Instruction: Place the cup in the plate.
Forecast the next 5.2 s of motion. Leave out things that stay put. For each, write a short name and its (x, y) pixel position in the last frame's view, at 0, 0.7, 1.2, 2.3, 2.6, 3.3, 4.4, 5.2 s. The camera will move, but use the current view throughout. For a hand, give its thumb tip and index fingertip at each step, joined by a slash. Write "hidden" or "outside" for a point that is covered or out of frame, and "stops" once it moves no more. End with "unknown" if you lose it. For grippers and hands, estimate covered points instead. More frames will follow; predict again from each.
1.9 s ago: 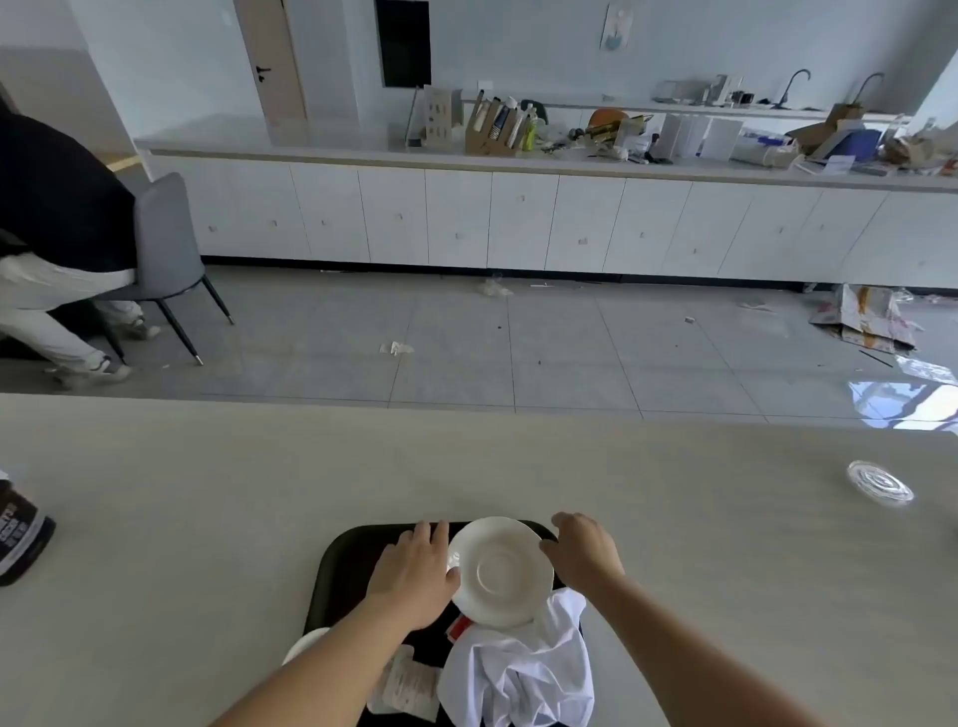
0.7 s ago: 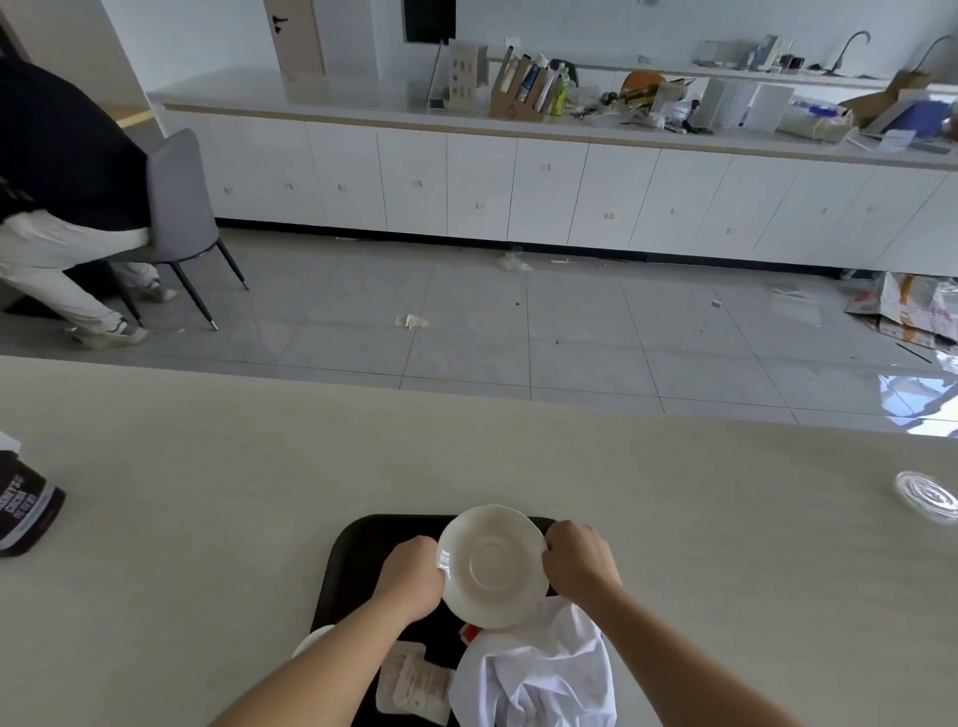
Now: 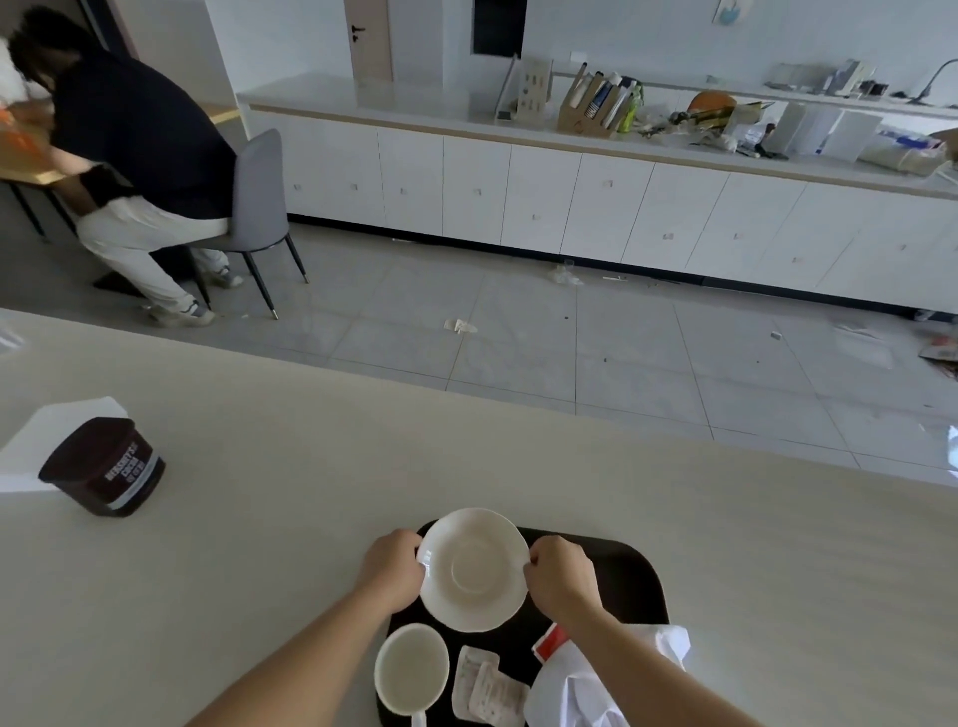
white cup with handle: (412, 670) (412, 670) (412, 670) (412, 670) (412, 670) (412, 670) (443, 607) (462, 560)
left hand: (409, 569)/(418, 574) (391, 583)/(385, 583) (390, 590)/(394, 601) (379, 606)/(415, 601) (383, 606)/(422, 591) (364, 635)/(369, 603) (371, 641)/(369, 596) (371, 638)/(368, 591)
right hand: (543, 574)/(540, 584) (524, 581)/(515, 579) (519, 585)/(509, 581) (514, 590)/(508, 587) (523, 592)/(520, 585) outside/(450, 726) (450, 651)/(465, 680) (457, 589)/(462, 613)

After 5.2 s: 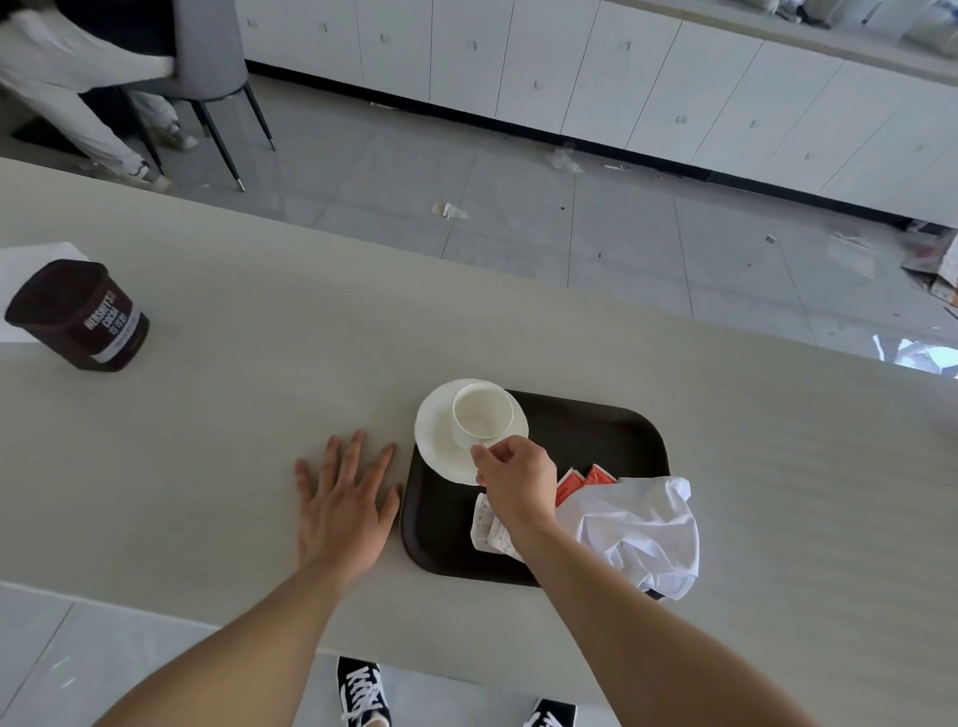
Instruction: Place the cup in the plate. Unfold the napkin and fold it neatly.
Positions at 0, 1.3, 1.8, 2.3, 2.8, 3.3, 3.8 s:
white cloth napkin: (633, 534) (633, 534) (633, 534) (630, 539) (640, 542) (872, 512) (869, 550)
left hand: (390, 486)/(383, 447) (392, 486)/(383, 447) (378, 485)/(372, 449) (628, 558)/(592, 476) (595, 512)/(599, 499) (792, 435)/(818, 426) (758, 535)/(760, 542)
right hand: (477, 443)/(482, 464) (454, 446)/(466, 461) (501, 460)/(512, 457) (635, 543)/(646, 467) (687, 524)/(673, 516) outside outside

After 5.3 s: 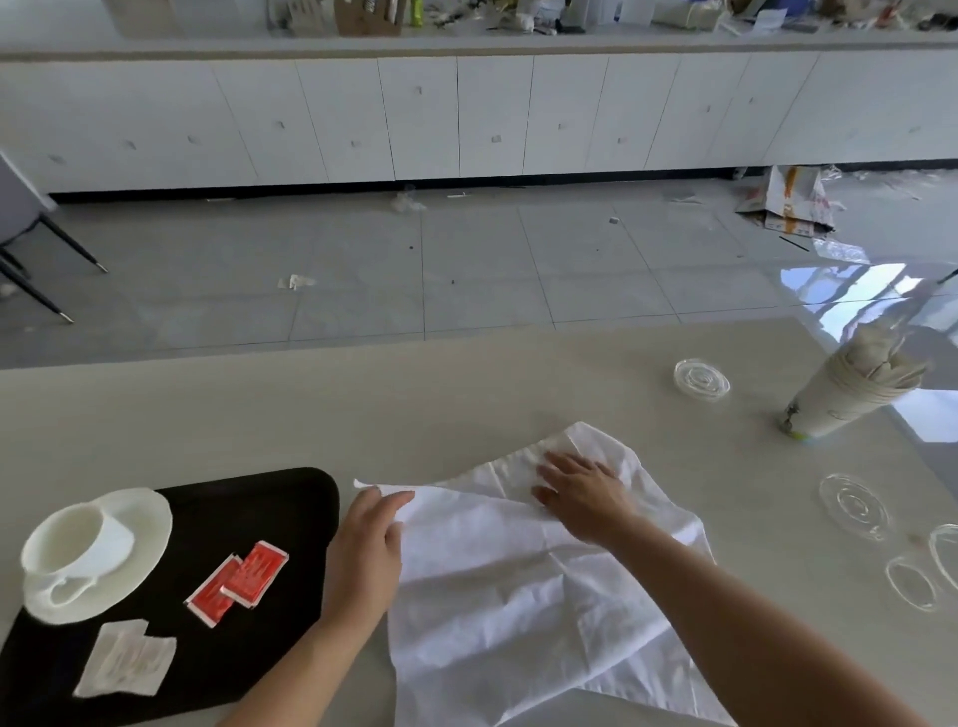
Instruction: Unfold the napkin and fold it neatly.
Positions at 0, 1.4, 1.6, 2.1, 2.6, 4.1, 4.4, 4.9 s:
white cloth napkin: (536, 588) (536, 556) (532, 555) (527, 558) (528, 555) (533, 561) (532, 546) (534, 551)
left hand: (395, 529)/(409, 495) (461, 562)/(434, 501) (461, 561)/(433, 500) (465, 600)/(449, 540) (461, 633)/(440, 565) outside (406, 722)/(439, 673) (406, 630)/(415, 624)
right hand: (538, 486)/(536, 467) (643, 450)/(646, 420) (575, 504)/(572, 457) (613, 546)/(622, 508) (691, 644)/(690, 599) (724, 653)/(713, 616) (721, 611)/(720, 623) (733, 606)/(758, 634)

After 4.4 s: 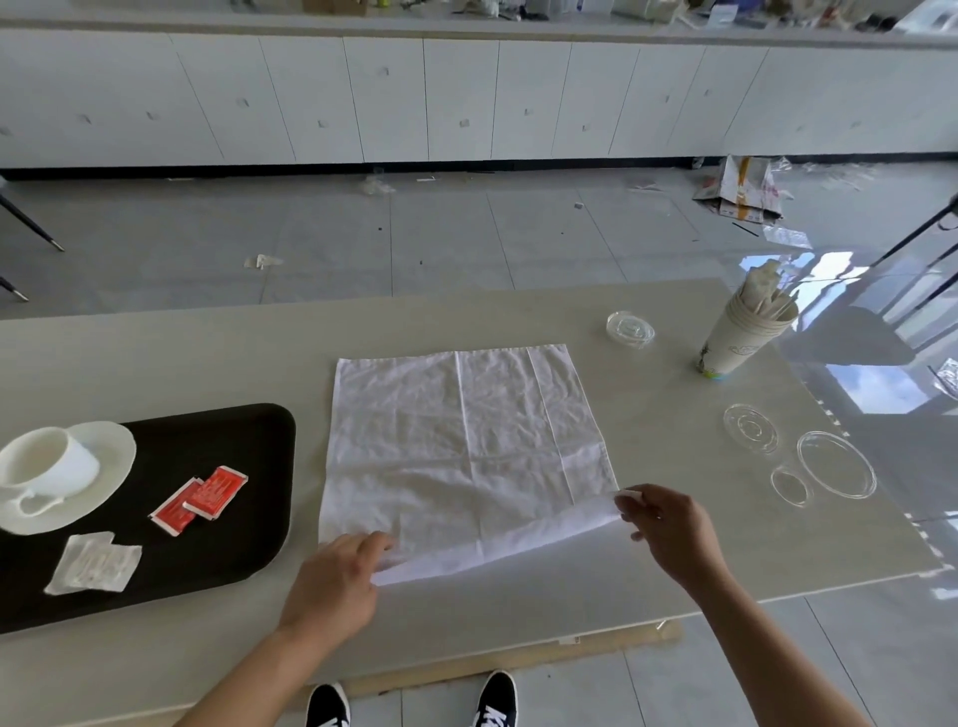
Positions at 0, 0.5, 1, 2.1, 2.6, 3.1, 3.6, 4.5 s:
white cloth napkin: (469, 462) (469, 464) (471, 458) (464, 428) (463, 419) (461, 424) (461, 420) (470, 430)
left hand: (352, 603)/(382, 563) (352, 527)/(359, 519) (351, 468)/(354, 454) (352, 372)/(351, 378) (379, 401)/(369, 373) (398, 429)/(377, 400) (390, 436)/(359, 403) (347, 451)/(349, 454)
right hand: (623, 502)/(621, 511) (633, 499)/(649, 516) (625, 451)/(636, 464) (568, 361)/(573, 368) (509, 385)/(516, 357) (455, 433)/(470, 398) (544, 424)/(572, 391) (555, 438)/(585, 403)

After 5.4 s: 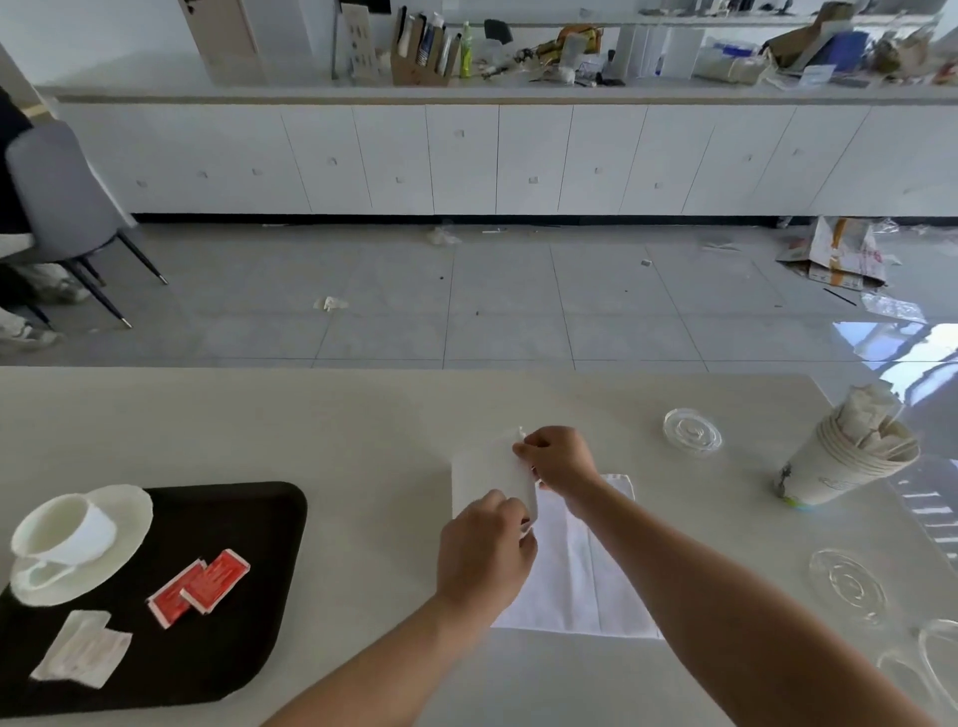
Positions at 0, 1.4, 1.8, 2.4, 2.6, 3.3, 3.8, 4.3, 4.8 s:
white cloth napkin: (548, 547) (576, 553) (562, 554) (449, 605) (439, 603) (441, 599) (444, 629) (446, 608) (449, 603)
left hand: (521, 525)/(518, 529) (565, 552)/(549, 497) (553, 549)/(527, 492) (434, 603)/(411, 531) (419, 657)/(409, 592) (347, 696)/(373, 676) outside/(401, 656) (372, 622)/(364, 629) (374, 607)/(367, 612)
right hand: (520, 451)/(523, 461) (600, 526)/(621, 481) (578, 532)/(610, 486) (463, 586)/(498, 523) (475, 623)/(489, 563) (493, 702)/(500, 638) (526, 675)/(523, 675) (509, 574)/(514, 571) (512, 554)/(517, 544)

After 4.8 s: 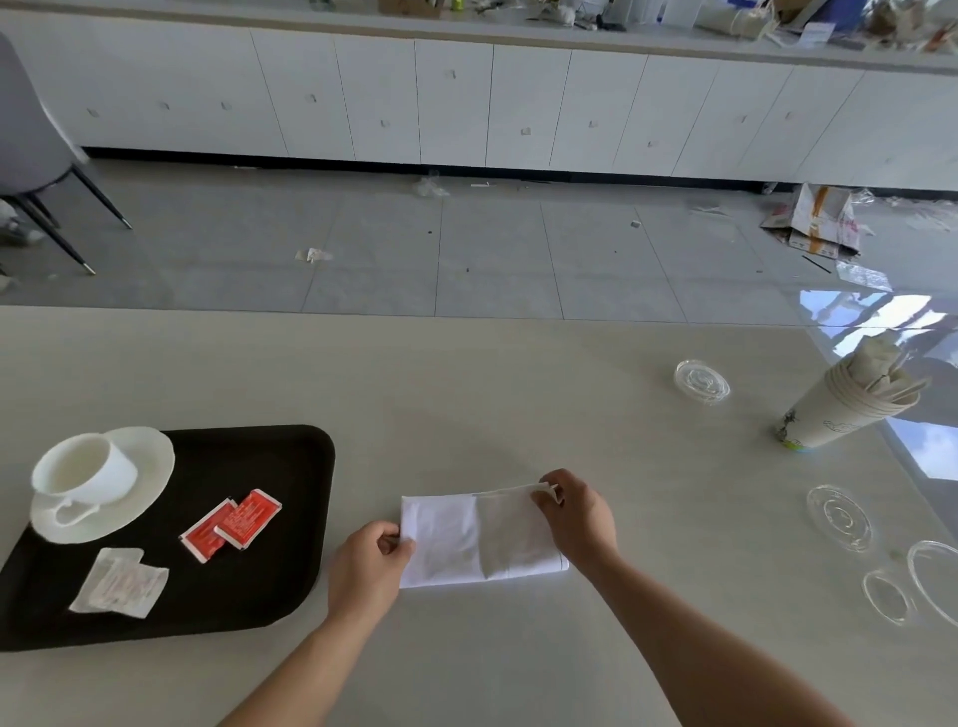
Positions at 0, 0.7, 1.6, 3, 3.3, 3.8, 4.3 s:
white cloth napkin: (481, 537) (474, 537) (481, 537) (476, 531) (494, 536) (511, 541) (508, 543)
left hand: (410, 541)/(406, 544) (462, 541)/(433, 492) (416, 541)/(397, 538) (411, 541)/(411, 511) (448, 524)/(457, 499) (495, 565)/(514, 540) (497, 600)/(518, 595)
right hand: (538, 491)/(542, 483) (480, 531)/(500, 479) (479, 533)/(482, 491) (546, 549)/(560, 522) (533, 573)/(547, 573) (527, 502)/(541, 526) (541, 513)/(557, 541)

